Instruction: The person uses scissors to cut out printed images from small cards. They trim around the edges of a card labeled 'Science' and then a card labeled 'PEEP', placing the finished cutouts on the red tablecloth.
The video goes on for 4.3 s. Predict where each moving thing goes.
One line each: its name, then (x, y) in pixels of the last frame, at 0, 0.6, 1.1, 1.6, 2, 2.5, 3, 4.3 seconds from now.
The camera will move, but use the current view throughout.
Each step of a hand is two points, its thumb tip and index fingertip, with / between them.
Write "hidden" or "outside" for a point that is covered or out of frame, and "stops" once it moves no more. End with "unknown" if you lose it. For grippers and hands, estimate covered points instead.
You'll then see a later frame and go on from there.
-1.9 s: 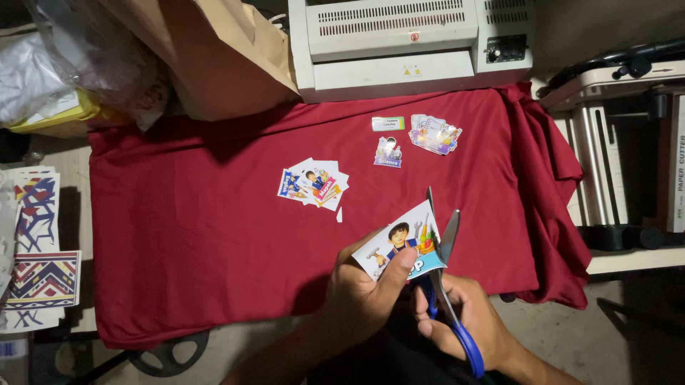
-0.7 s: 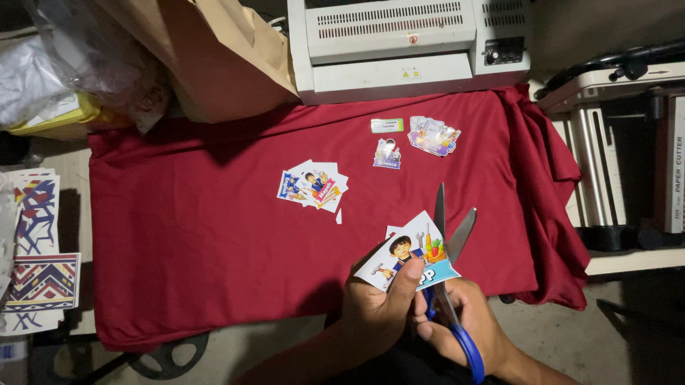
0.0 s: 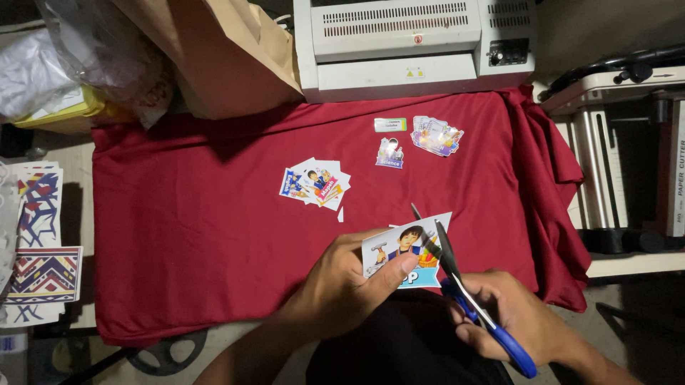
blue-handled scissors: (462, 293) (458, 293) (464, 298) (464, 299) (476, 299) (478, 305) (472, 300) (449, 292)
EPP card showing a boy with tools: (409, 253) (412, 257) (412, 260) (417, 262) (413, 261) (410, 251) (413, 254) (424, 261)
left hand: (411, 260)/(417, 258) (416, 267)/(424, 258) (415, 266)/(421, 263) (421, 269)/(427, 267) (413, 268)/(406, 275) (416, 271)/(400, 268) (418, 264)/(412, 261) (424, 264)/(429, 276)
right hand: (463, 336)/(468, 326) (445, 339)/(447, 321) (455, 340)/(460, 327) (453, 339)/(458, 328) (484, 343)/(486, 332) (491, 345)/(494, 334) (478, 347)/(479, 332) (425, 324)/(423, 304)

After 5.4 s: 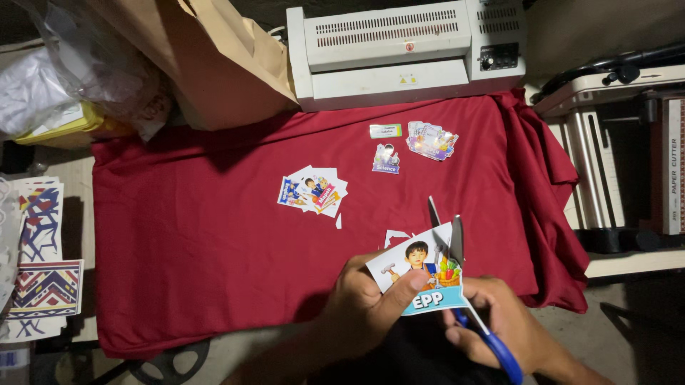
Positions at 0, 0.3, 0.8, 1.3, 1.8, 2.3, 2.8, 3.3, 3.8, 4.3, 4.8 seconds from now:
blue-handled scissors: (464, 298) (468, 299) (455, 298) (454, 294) (453, 294) (464, 302) (447, 278) (448, 283) (455, 291) (454, 302) (457, 308)
EPP card showing a boy with tools: (421, 271) (416, 278) (420, 283) (428, 283) (428, 283) (420, 287) (407, 252) (398, 246) (397, 241) (418, 228) (430, 229)
left hand: (419, 278)/(424, 283) (419, 278)/(420, 286) (419, 270)/(422, 285) (426, 273)/(433, 281) (425, 273)/(428, 283) (420, 276)/(417, 287) (439, 290)/(439, 276) (401, 257)/(412, 262) (398, 256)/(404, 261) (393, 220)/(368, 240) (406, 214)/(373, 237)
right hand: (454, 336)/(453, 324) (465, 344)/(466, 329) (442, 343)/(439, 326) (437, 339)/(425, 317) (438, 336)/(425, 313) (458, 338)/(447, 326) (425, 314)/(428, 302) (431, 327)/(434, 308) (444, 335)/(451, 321) (449, 346)/(458, 335) (456, 352)/(463, 342)

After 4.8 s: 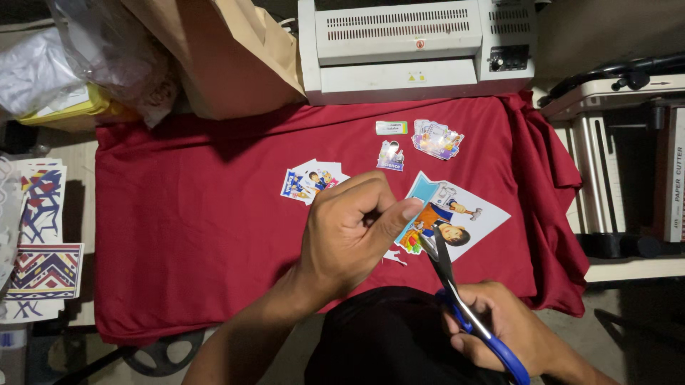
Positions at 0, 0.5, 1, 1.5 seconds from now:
left hand: (419, 206)/(385, 228) (425, 205)/(384, 224) (429, 219)/(391, 238) (425, 234)/(412, 240)

